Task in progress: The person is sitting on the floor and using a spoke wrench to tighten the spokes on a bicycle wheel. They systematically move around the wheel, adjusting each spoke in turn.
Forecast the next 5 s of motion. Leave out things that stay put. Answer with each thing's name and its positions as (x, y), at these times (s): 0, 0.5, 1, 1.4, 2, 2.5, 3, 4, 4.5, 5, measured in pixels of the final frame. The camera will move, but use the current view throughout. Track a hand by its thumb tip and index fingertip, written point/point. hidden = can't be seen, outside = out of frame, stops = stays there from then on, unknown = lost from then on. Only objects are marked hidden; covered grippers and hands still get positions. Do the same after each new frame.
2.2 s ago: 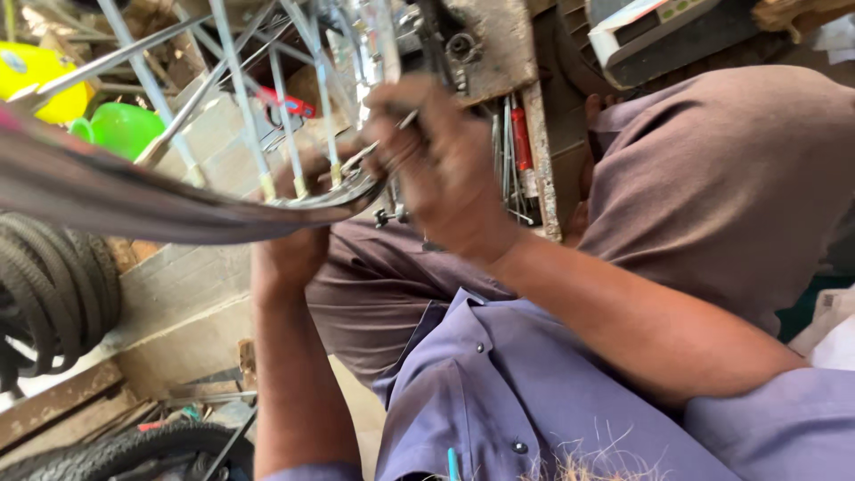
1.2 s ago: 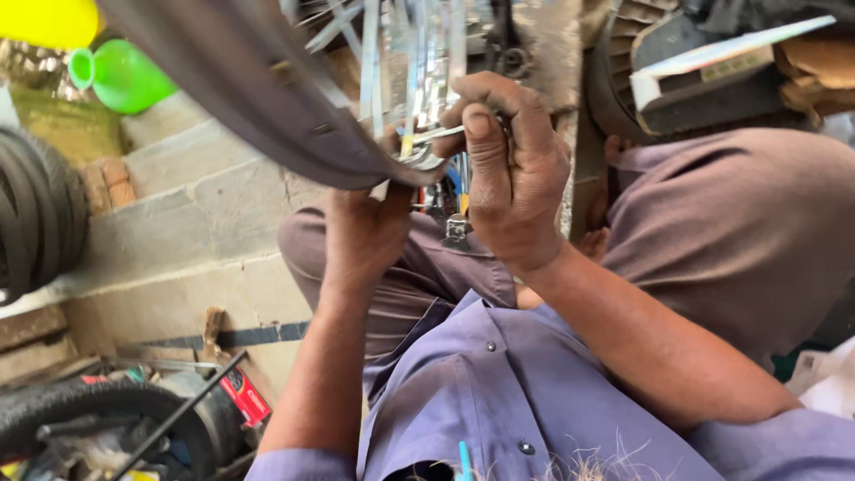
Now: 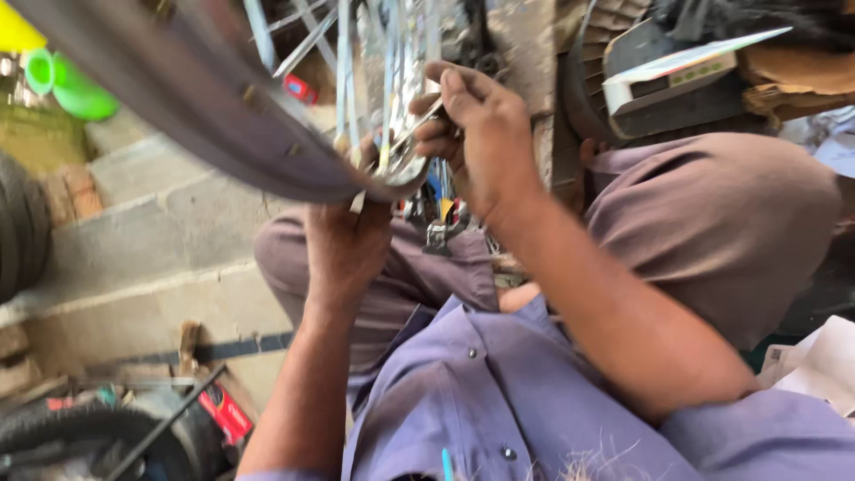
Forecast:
chrome spoked wheel: (274, 87) (263, 95) (275, 97) (274, 88) (251, 64) outside outside (252, 4) (241, 23) (235, 1)
small steel spoke wrench: (419, 123) (424, 134) (399, 124) (408, 124) (419, 123) (428, 123) (423, 129) (411, 142) (401, 154) (425, 107)
left hand: (381, 183)/(377, 135) (376, 180)/(368, 145) (366, 183)/(348, 142) (364, 181)/(351, 145) (370, 188)/(348, 153) (389, 179)/(383, 140) (391, 170)/(386, 139) (378, 180)/(365, 140) (376, 167)/(375, 154) (351, 187)/(356, 166)
right hand: (449, 64)/(425, 59) (436, 116)/(434, 87) (418, 56)/(387, 55) (406, 162)/(405, 143) (401, 168)/(400, 150) (471, 79)/(459, 67) (418, 147)/(410, 145) (430, 121)/(413, 96) (386, 172)/(359, 145) (459, 55)/(420, 46)

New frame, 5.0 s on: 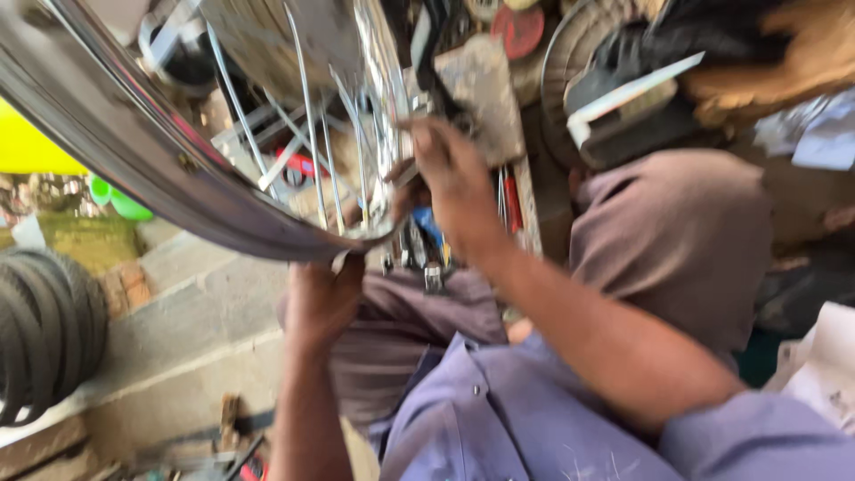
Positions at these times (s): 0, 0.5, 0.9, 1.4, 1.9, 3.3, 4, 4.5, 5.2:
chrome spoked wheel: (247, 114) (261, 33) (266, 37) (253, 117) (255, 128) (271, 150) (276, 161) stops
small steel spoke wrench: (405, 171) (455, 156) (437, 158) (443, 174) (420, 182) (416, 155) (429, 168) (425, 165) (406, 220)
left hand: (357, 247)/(359, 228) (407, 198)/(405, 180) (399, 210)/(401, 190) (361, 196)/(365, 185) (385, 233)/(380, 204) (385, 233)/(375, 207) (382, 232)/(371, 206) stops
right hand: (424, 127)/(395, 123) (489, 105)/(454, 108) (445, 133)/(437, 107) (450, 150)/(446, 126) (429, 157)/(417, 137) (430, 125)/(420, 109) (445, 148)/(441, 137) (445, 135)/(440, 124) (402, 215)/(405, 206)

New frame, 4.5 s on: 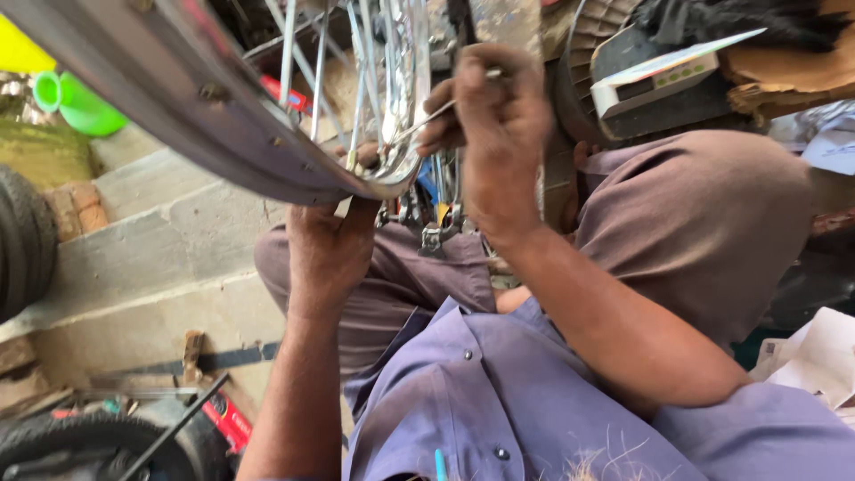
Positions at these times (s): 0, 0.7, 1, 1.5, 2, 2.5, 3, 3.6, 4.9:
chrome spoked wheel: (267, 80) (267, 88) (262, 91) (264, 82) (260, 82) (246, 79) (254, 83) (255, 84) (388, 71)
small steel spoke wrench: (441, 111) (418, 171) (423, 119) (408, 163) (454, 96) (418, 123) (467, 89) (459, 96) hidden
left hand: (380, 184)/(374, 154) (380, 184)/(368, 152) (379, 186)/(370, 156) (371, 186)/(353, 155) (340, 179)/(330, 137) (355, 136)/(379, 122) (363, 138)/(395, 138) (379, 139)/(404, 138) (355, 113)/(343, 80)
right hand: (470, 79)/(464, 64) (414, 165)/(418, 156) (445, 76)/(428, 66) (410, 161)/(414, 149) (478, 67)/(467, 58) (443, 85)/(421, 83) (495, 53)/(475, 53) (481, 60)/(466, 61) (451, 105)/(454, 99)

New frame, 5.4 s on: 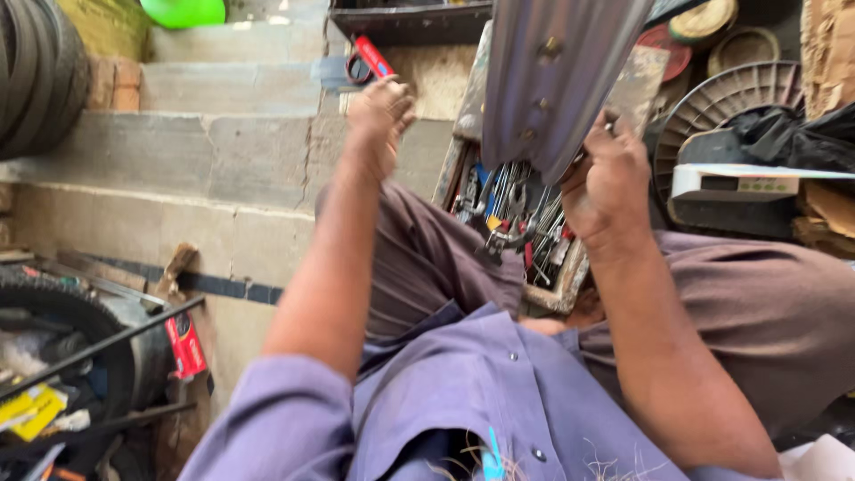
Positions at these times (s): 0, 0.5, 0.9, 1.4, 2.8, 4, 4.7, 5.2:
chrome spoked wheel: (558, 73) (427, 48) (395, 38) (392, 33) (383, 41) (395, 43) (401, 43) (403, 36)
small steel spoke wrench: hidden (535, 134) (527, 132) (518, 136) (541, 126) (524, 130) (512, 129) (522, 137)
left hand: (409, 57)/(411, 43) (487, 174)/(483, 126) (473, 174)/(468, 125) (463, 173)/(465, 133) (458, 175)/(462, 139) (472, 172)/(474, 132) (473, 167)/(471, 127) (471, 173)/(469, 123)
right hand: (587, 119)/(585, 103) (569, 105)/(555, 102) (528, 114)/(526, 111) (510, 126)/(508, 113) (556, 118)/(546, 109) (547, 102)/(532, 99) (524, 113)/(517, 111) (520, 132)/(521, 120)

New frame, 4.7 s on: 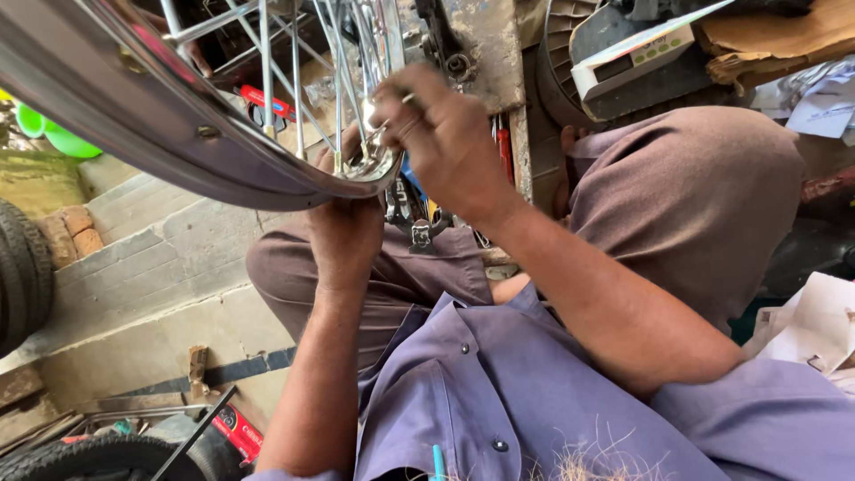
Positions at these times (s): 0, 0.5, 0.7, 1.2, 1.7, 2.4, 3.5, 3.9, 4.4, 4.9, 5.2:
chrome spoked wheel: (240, 94) (240, 85) (252, 109) (254, 110) (259, 118) (263, 112) (258, 114) (303, 91) (324, 74) (245, 86) (238, 88)
small steel spoke wrench: (387, 120) (387, 131) (408, 111) (429, 92) (455, 69) (439, 94) (444, 88) (455, 85) (513, 124) (403, 130) (401, 123)
left hand: (379, 170)/(355, 135) (382, 176)/(351, 132) (377, 169)/(350, 128) (385, 176)/(358, 128) (335, 129)/(340, 111) (373, 127)/(365, 104) (378, 121)/(376, 101) (382, 149)/(370, 116) (386, 142)/(377, 119) (400, 174)/(368, 132) (374, 185)/(349, 159)
right hand: (389, 101)/(384, 101) (381, 128)/(377, 115) (410, 80)/(399, 69) (379, 147)/(384, 132) (491, 26)/(472, 35) (455, 54)/(441, 52) (459, 50)/(445, 49) (473, 47)/(462, 46) (703, 155)/(690, 101) (411, 119)/(401, 95) (401, 90)/(389, 77)

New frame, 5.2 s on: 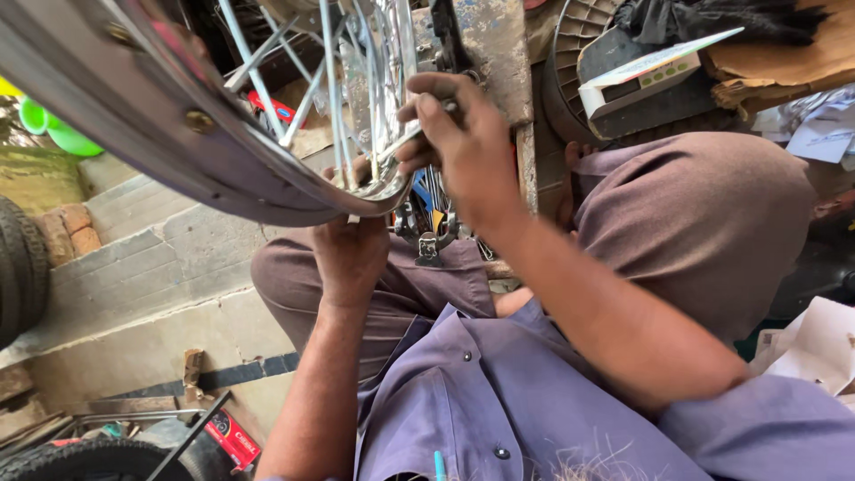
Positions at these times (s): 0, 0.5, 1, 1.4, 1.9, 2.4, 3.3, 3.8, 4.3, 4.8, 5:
chrome spoked wheel: (254, 94) (244, 95) (251, 102) (251, 113) (246, 108) (268, 102) (291, 94) (292, 104) (300, 104) (253, 100) (246, 99)
small steel spoke wrench: (412, 134) (395, 165) (446, 110) (414, 146) (392, 139) (425, 143) (429, 165) (438, 132) (427, 129) (438, 105) (443, 101)
left hand: (382, 193)/(358, 167) (371, 200)/(345, 166) (358, 199)/(361, 172) (368, 194)/(363, 176) (361, 192)/(359, 177) (373, 186)/(373, 159) (392, 185)/(381, 152) (385, 183)/(382, 154) (386, 179)/(386, 154) (368, 153)/(390, 148) (372, 136)/(386, 134)
right hand: (413, 102)/(403, 88) (382, 177)/(381, 149) (450, 101)/(435, 75) (407, 131)/(391, 112) (404, 99)/(384, 86) (438, 102)/(421, 86) (432, 154)/(423, 143) (464, 111)/(456, 103) (444, 83)/(431, 57) (460, 61)/(444, 60) (459, 71)/(445, 68)

